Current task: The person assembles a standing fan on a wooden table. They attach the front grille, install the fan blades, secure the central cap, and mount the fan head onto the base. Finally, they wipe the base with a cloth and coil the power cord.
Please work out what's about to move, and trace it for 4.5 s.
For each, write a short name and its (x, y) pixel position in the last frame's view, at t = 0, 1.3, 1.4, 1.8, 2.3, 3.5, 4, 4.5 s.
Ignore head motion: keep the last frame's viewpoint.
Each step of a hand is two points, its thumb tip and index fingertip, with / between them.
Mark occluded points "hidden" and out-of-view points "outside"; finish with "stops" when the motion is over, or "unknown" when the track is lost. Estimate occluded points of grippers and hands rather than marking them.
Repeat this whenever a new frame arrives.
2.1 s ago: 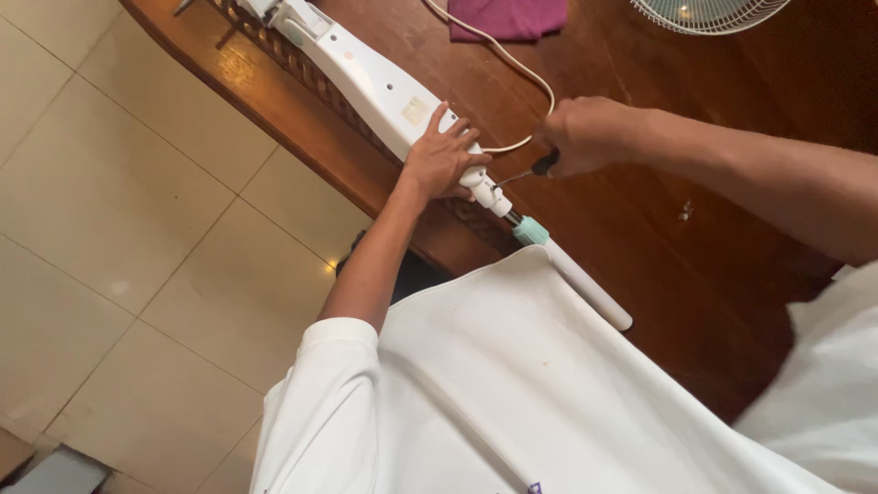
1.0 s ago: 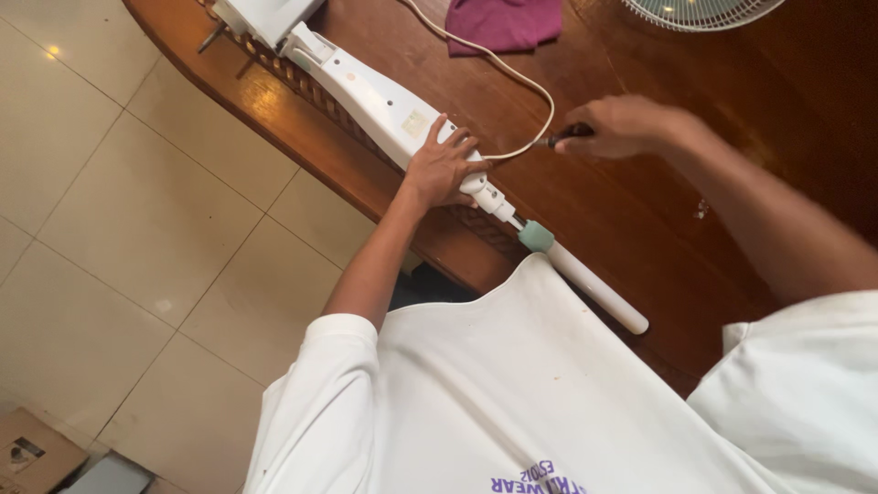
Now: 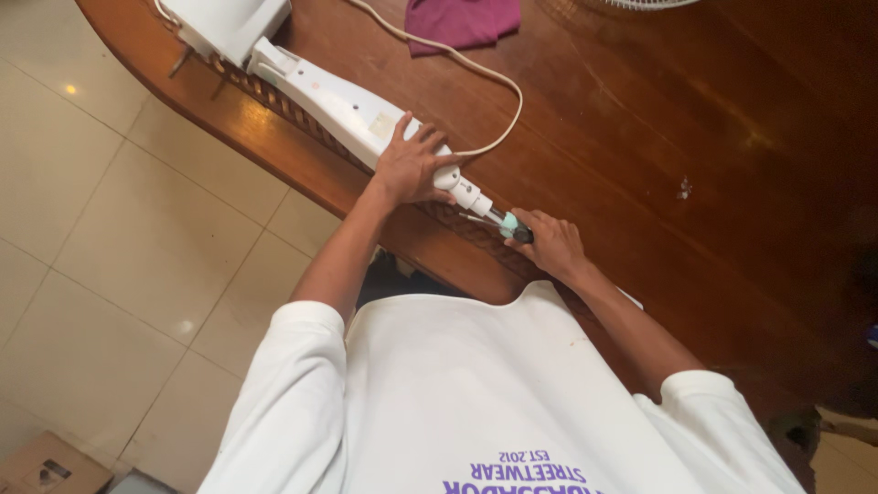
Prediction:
white fan body with motor and pole: (405, 144) (374, 143) (327, 130) stops
black-handled screwdriver: (509, 229) (497, 137) (484, 118) (451, 109) stops
round white wire fan grille: (648, 3) (648, 3) (648, 3) (648, 3) (648, 3) outside outside outside
translucent green fan blade: hidden outside outside outside outside outside outside (581, 19)
left hand: (452, 207)/(462, 158) (359, 97)/(357, 84) (329, 69)/(330, 58) outside outside outside outside outside
right hand: (507, 243)/(513, 212) (485, 158)/(504, 135) (469, 148)/(487, 128) (394, 109)/(408, 100) (419, 68)/(430, 64) outside (567, 73)/(598, 76) (534, 125)/(551, 136)

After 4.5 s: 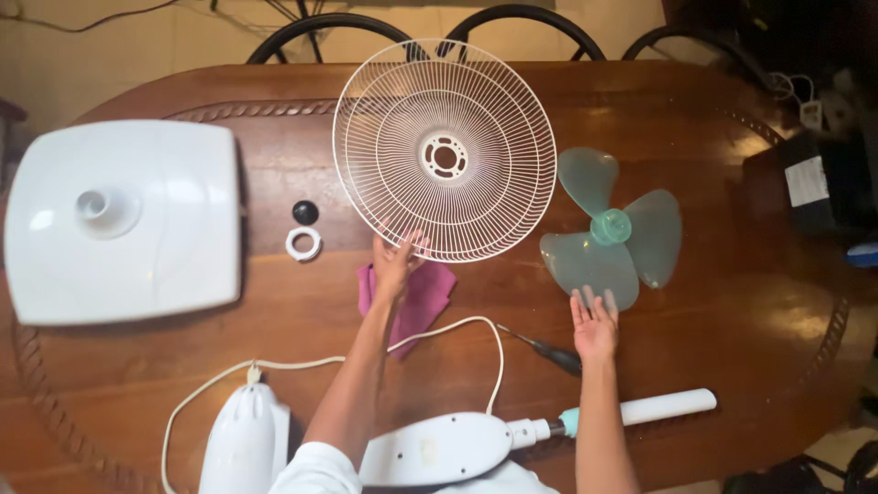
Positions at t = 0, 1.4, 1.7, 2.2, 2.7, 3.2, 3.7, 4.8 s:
white fan body with motor and pole: (442, 449) (442, 449) (442, 449) (421, 436) (429, 419) (439, 410) (443, 396) (434, 389)
round white wire fan grille: (444, 155) outside outside outside outside outside outside outside
translucent green fan blade: (610, 228) (585, 312) stops
left hand: (410, 240)/(390, 222) outside outside outside outside outside outside (267, 476)/(242, 487)
right hand: (600, 297)/(607, 287) outside outside (320, 490)/(308, 430) (337, 473)/(322, 432) (357, 445)/(328, 418) (353, 414)/(321, 376) (358, 401)/(334, 356)

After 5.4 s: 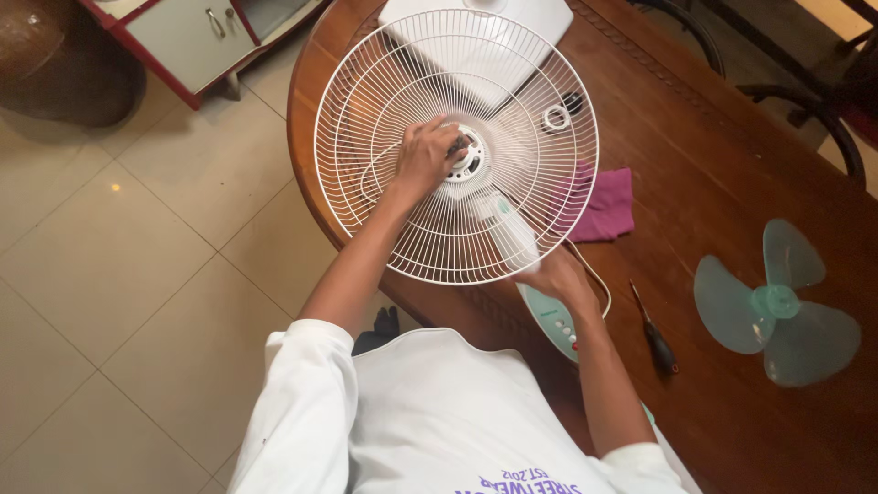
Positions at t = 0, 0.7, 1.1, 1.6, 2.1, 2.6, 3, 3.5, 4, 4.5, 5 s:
white fan body with motor and pole: (540, 291) (540, 296) (541, 296) (540, 300) (540, 304) (540, 300) (544, 306) (546, 311) (557, 333) stops
round white wire fan grille: (458, 151) (450, 161) (451, 163) (456, 163) (454, 166) (454, 166) (455, 172) (460, 171) (466, 176) (478, 173) (474, 170)
white plastic ring nut: (556, 118) (556, 118) (556, 118) (556, 118) (556, 118) (556, 118) (556, 118) (556, 118) (556, 118) (588, 128) (599, 72)
left hand: (466, 156)/(462, 143) (410, 292)/(447, 277) (438, 296)/(472, 275) (436, 287)/(474, 266) (454, 299)/(480, 270) (459, 307)/(484, 276) (462, 189)/(444, 153) (469, 192)/(469, 157) (482, 191)/(478, 155) (492, 197)/(489, 157) (476, 194)/(477, 154)
right hand: (512, 275)/(527, 230) (512, 284)/(532, 240) (509, 286)/(534, 242) (515, 290)/(535, 251) (513, 293)/(535, 246) (513, 289)/(533, 247) (515, 293)/(532, 250) (537, 272)/(547, 254) (598, 189)/(601, 177) (577, 156)/(578, 138) (581, 131)/(596, 107)

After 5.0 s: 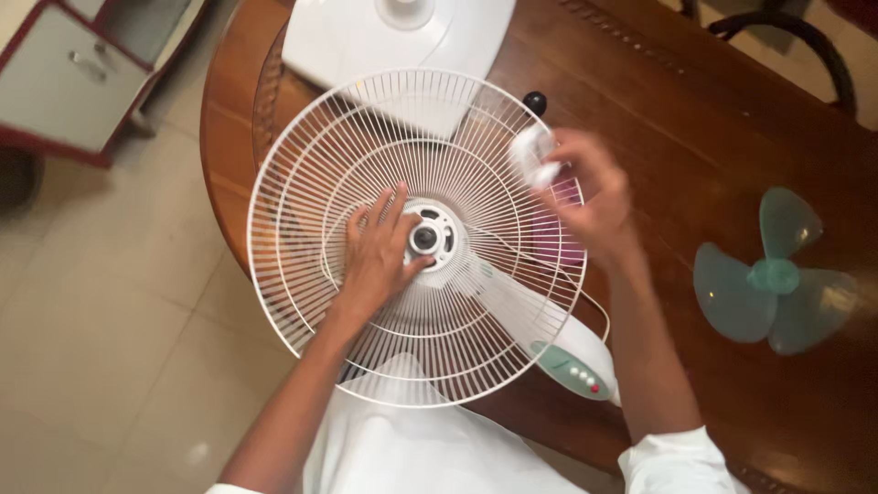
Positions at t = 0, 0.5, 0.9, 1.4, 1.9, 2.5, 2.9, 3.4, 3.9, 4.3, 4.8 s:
round white wire fan grille: (420, 237) (413, 248) (406, 253) (415, 259) (420, 259) (414, 262) (421, 263) (412, 260) (421, 261) stops
white plastic ring nut: (535, 156) (404, 249) (400, 253) (402, 260) (407, 261) (401, 265) (406, 267) (402, 264) (408, 266) (413, 275) (417, 268)
left hand: (429, 264)/(418, 219) (386, 278)/(399, 217) (391, 279)/(404, 228) (393, 270)/(411, 233) (397, 271)/(414, 228) (390, 302)/(419, 219) (395, 297)/(419, 225) (393, 292)/(416, 221) (406, 295)/(425, 236) (411, 305)/(435, 241) (414, 298)/(430, 240)
right hand: (532, 189)/(544, 158) (404, 278)/(420, 225) (389, 282)/(421, 236) (399, 285)/(426, 227) (440, 283)/(446, 232) (438, 277)/(441, 232) (440, 272)/(444, 230) (439, 270)/(441, 229) (439, 268)/(442, 234) (449, 280)/(447, 241) (454, 289)/(449, 244)

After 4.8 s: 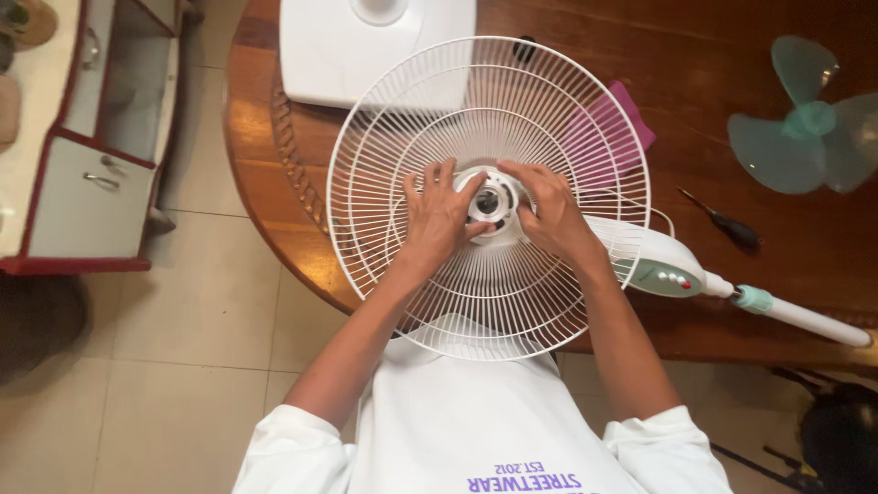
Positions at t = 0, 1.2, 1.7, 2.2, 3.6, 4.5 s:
right hand: (526, 206)/(504, 170) (498, 240)/(505, 170) (493, 244)/(494, 180) stops

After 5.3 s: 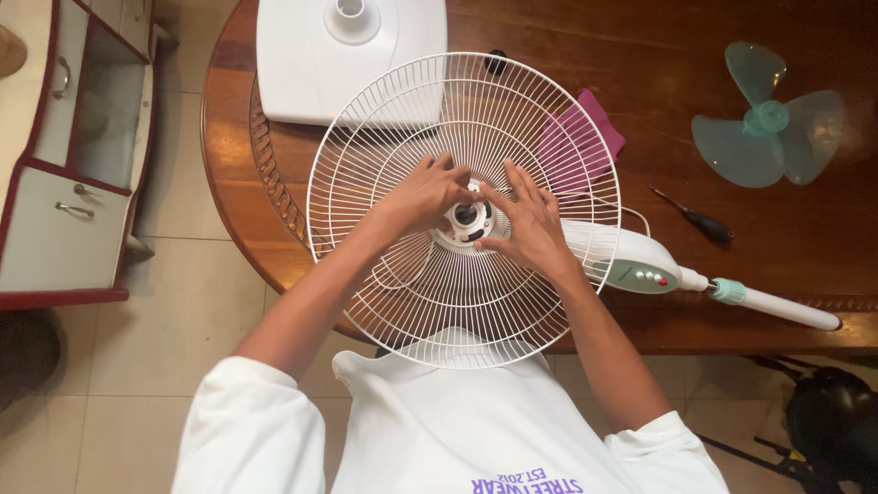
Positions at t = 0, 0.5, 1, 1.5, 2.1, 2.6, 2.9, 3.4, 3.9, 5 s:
white fan body with motor and pole: (610, 257) (610, 257) (610, 257) (614, 252) (609, 268) (599, 278) (604, 273) (603, 281) (614, 270) (620, 258)
left hand: (443, 237)/(481, 202) (468, 248)/(459, 195) (445, 236)/(468, 202) (453, 246)/(465, 201) (451, 239)/(473, 204) (484, 236)/(473, 194) (486, 234)/(474, 194) (479, 239)/(483, 199) (475, 248)/(477, 209) (471, 246)/(463, 197)
right hand: (477, 256)/(479, 190) (479, 258)/(480, 192) (475, 257)/(478, 192) (470, 249)/(486, 204) (462, 240)/(482, 208) (504, 223)/(514, 190) (620, 271)/(636, 241) (565, 298)/(582, 246) (576, 290)/(583, 236) (492, 265)/(493, 224)

